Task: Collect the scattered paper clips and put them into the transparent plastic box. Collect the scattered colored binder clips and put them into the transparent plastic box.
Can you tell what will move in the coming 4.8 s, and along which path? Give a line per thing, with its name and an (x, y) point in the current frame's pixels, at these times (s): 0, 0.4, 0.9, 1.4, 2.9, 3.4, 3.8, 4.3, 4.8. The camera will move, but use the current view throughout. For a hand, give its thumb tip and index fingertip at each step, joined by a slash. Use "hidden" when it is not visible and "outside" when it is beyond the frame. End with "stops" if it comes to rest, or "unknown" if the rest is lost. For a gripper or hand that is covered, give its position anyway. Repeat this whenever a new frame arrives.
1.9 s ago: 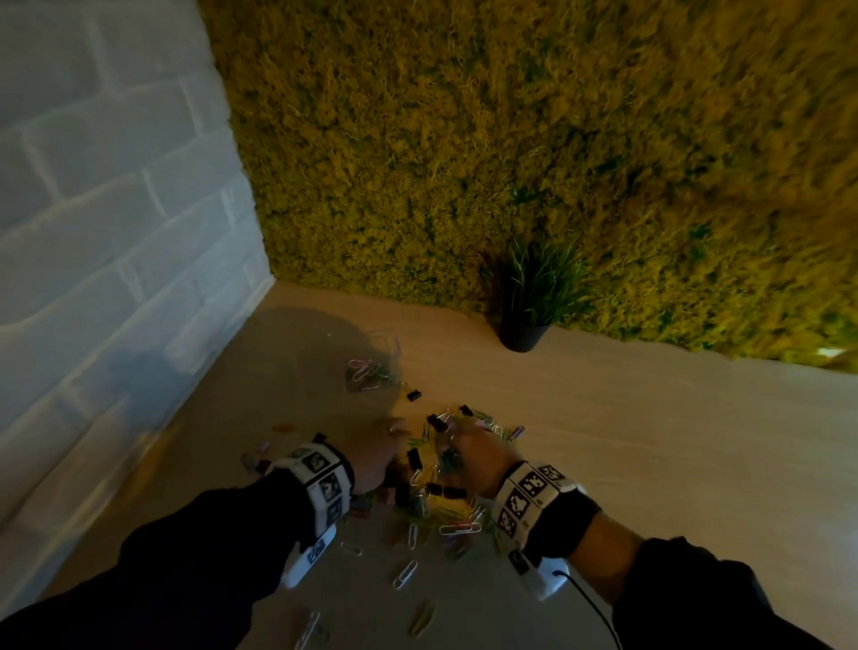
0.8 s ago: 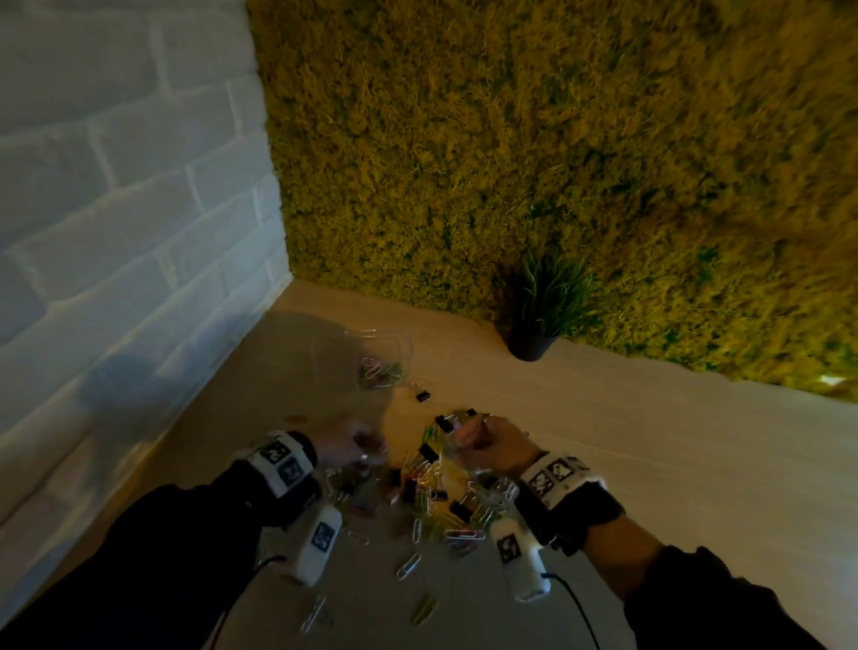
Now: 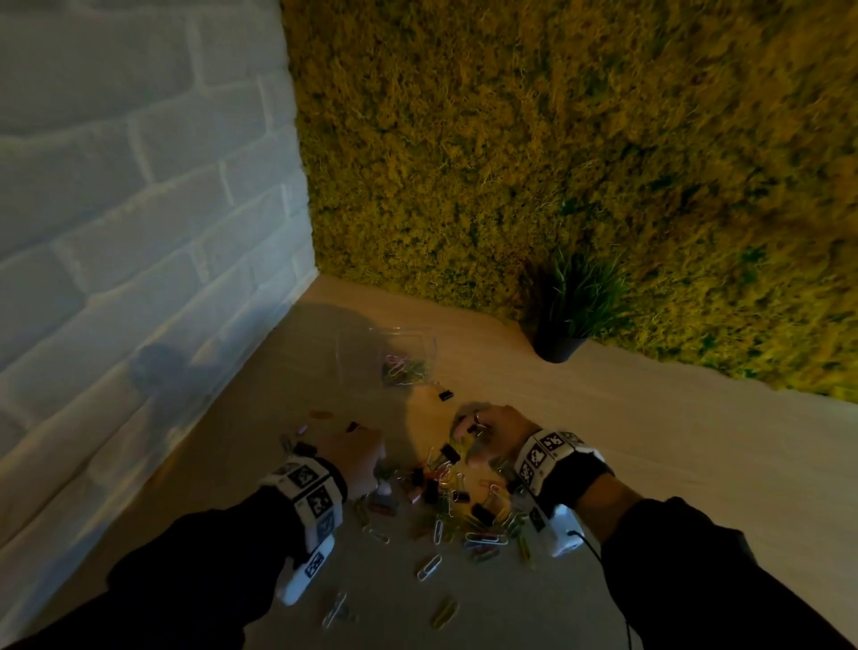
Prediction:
left hand: (389, 485)/(380, 456) (381, 465)/(375, 458) (390, 432)/(394, 441) (439, 404)/(457, 411) (369, 305)/(399, 320) (376, 361)/(393, 319) (378, 373)/(393, 330) (464, 406)/(477, 390) (485, 415)/(499, 396)
right hand: (470, 462)/(456, 436) (464, 458)/(464, 438) (471, 458)/(486, 473) (482, 417)/(470, 434) (456, 315)/(439, 319) (414, 342)/(416, 345) (414, 373)/(402, 357) (534, 427)/(529, 406) (507, 438)/(508, 409)

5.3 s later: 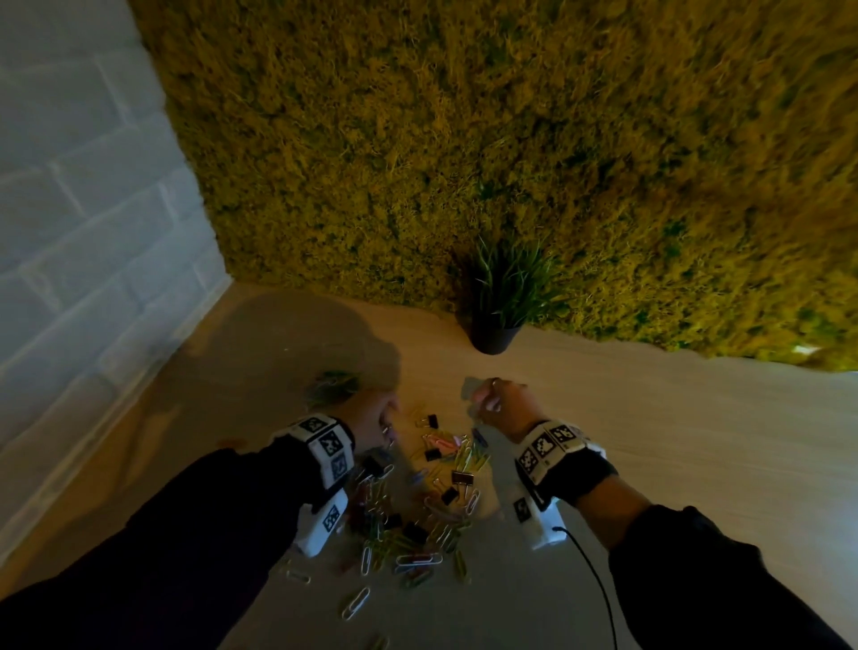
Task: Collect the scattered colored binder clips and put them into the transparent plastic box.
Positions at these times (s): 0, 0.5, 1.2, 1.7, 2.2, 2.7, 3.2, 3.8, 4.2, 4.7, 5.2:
pink binder clip: (491, 399) (496, 409) (505, 424) stops
bunch of colored paper clips: hidden hidden hidden hidden hidden hidden (532, 454) (506, 441) (506, 438) (472, 447) hidden
left hand: (388, 439)/(399, 414) (409, 448)/(438, 435) (417, 404)/(427, 406) (398, 407)/(411, 407) (416, 444)/(425, 445) (424, 423)/(428, 436) (435, 436)/(442, 447) (430, 463)/(421, 482) (415, 410)/(405, 424) unknown
right hand: (482, 408)/(476, 402) (473, 448)/(457, 443) (477, 483)/(470, 472) (475, 459)/(472, 461) (506, 418)/(521, 442) (502, 490)/(507, 487) (522, 436)/(518, 434) (497, 442)/(502, 441) (496, 419)/(492, 431) (461, 467)/(459, 461) (468, 457)/(476, 473)

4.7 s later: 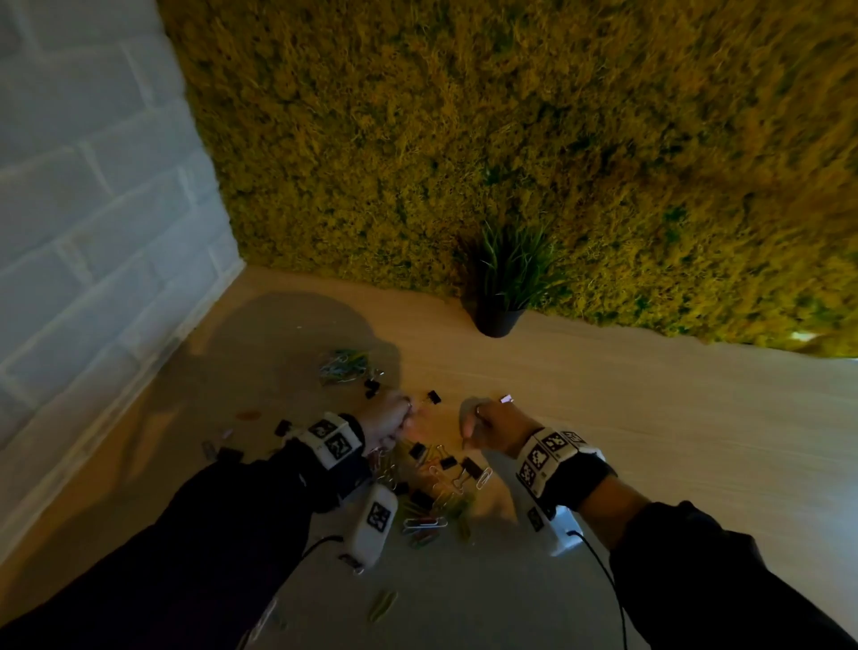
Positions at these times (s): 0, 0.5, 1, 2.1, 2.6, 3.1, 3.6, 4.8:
bunch of colored paper clips: (476, 422) hidden hidden (488, 482) (504, 464) (490, 479) (504, 481) (367, 327)
right hand: (465, 440)/(463, 435) (472, 430)/(480, 445) (498, 454)/(497, 455) (459, 492)/(475, 500) (486, 424)/(499, 459) (474, 495)/(479, 484) (490, 498)/(494, 488) (378, 295)/(370, 305)

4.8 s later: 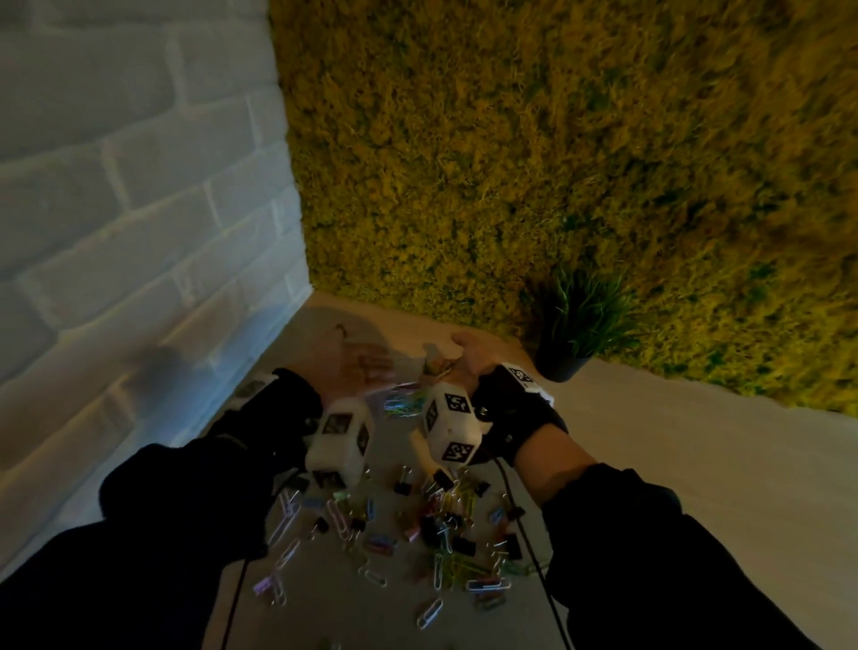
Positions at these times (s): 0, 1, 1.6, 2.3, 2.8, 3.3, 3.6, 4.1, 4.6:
yellow binder clip: hidden hidden hidden hidden hidden (250, 428) (246, 443) (276, 447) (276, 447)
black binder clip: hidden hidden hidden hidden hidden (293, 483) (293, 483) (293, 483) (311, 437)
bunch of colored paper clips: (440, 367) (400, 403) stops
left hand: (360, 330)/(394, 354) (362, 407)/(368, 360) (340, 484)/(339, 486) (336, 494)/(340, 453) (327, 486)/(327, 466) (248, 423)/(251, 411) (247, 437)/(251, 418) (261, 442)/(274, 431) (286, 497)/(292, 475)
right hand: (452, 335)/(440, 343) (415, 405)/(408, 396) (382, 466)/(364, 465) (378, 489)/(369, 478) (361, 492)/(342, 464) (318, 469)/(298, 441) (339, 464)/(318, 444) (316, 477)/(311, 466) (313, 445)/(319, 426)

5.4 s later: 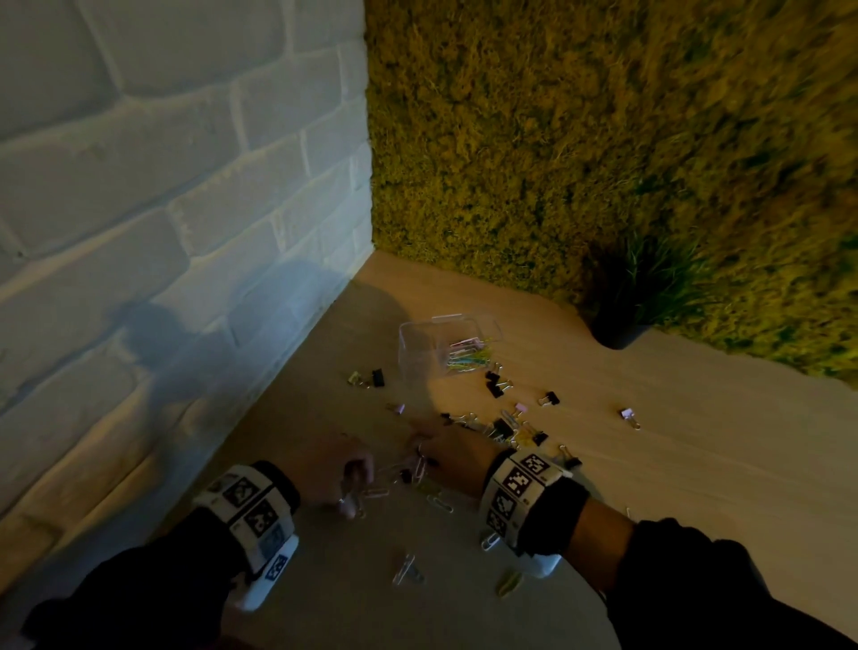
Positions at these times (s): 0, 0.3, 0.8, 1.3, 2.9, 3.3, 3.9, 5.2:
small bunch of paper clips: hidden hidden hidden hidden (414, 471) (433, 457) (381, 431) (366, 438)
left hand: (360, 514)/(375, 483) (354, 476)/(373, 468) (377, 499)/(381, 488) (424, 495)/(428, 468) (424, 469)/(423, 459) (423, 446)/(424, 449) (406, 410)/(384, 430) (383, 421)/(396, 443)
right hand: (430, 458)/(425, 456) (411, 481)/(412, 458) (408, 462)/(401, 449) (458, 475)/(451, 471) (455, 465)/(449, 459) (470, 445)/(456, 441) (485, 372)/(498, 414) (448, 427)/(458, 436)

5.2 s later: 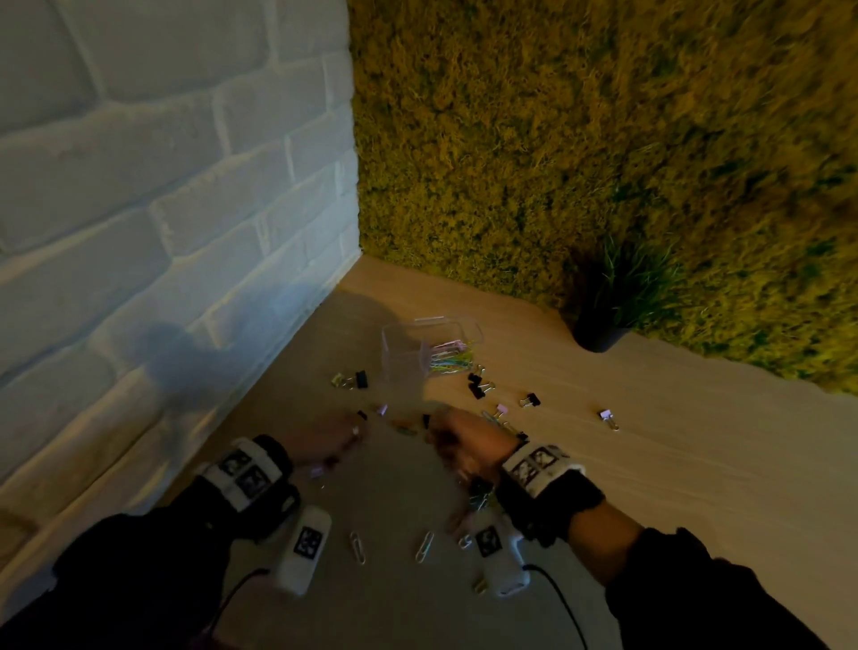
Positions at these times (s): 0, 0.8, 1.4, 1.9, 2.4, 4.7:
small bunch of paper clips: (346, 437) (345, 519) (356, 445) (424, 521) (421, 538) hidden
left hand: (363, 420)/(374, 441) (362, 544)/(364, 529) (383, 412)/(368, 438) (428, 504)/(413, 505) (415, 538)/(404, 538) (432, 350)/(436, 311)
right hand: (428, 426)/(435, 434) (408, 420)/(415, 413) (409, 399)/(411, 414) (438, 396)/(445, 408) (520, 398)/(533, 406) (481, 307)/(474, 310)

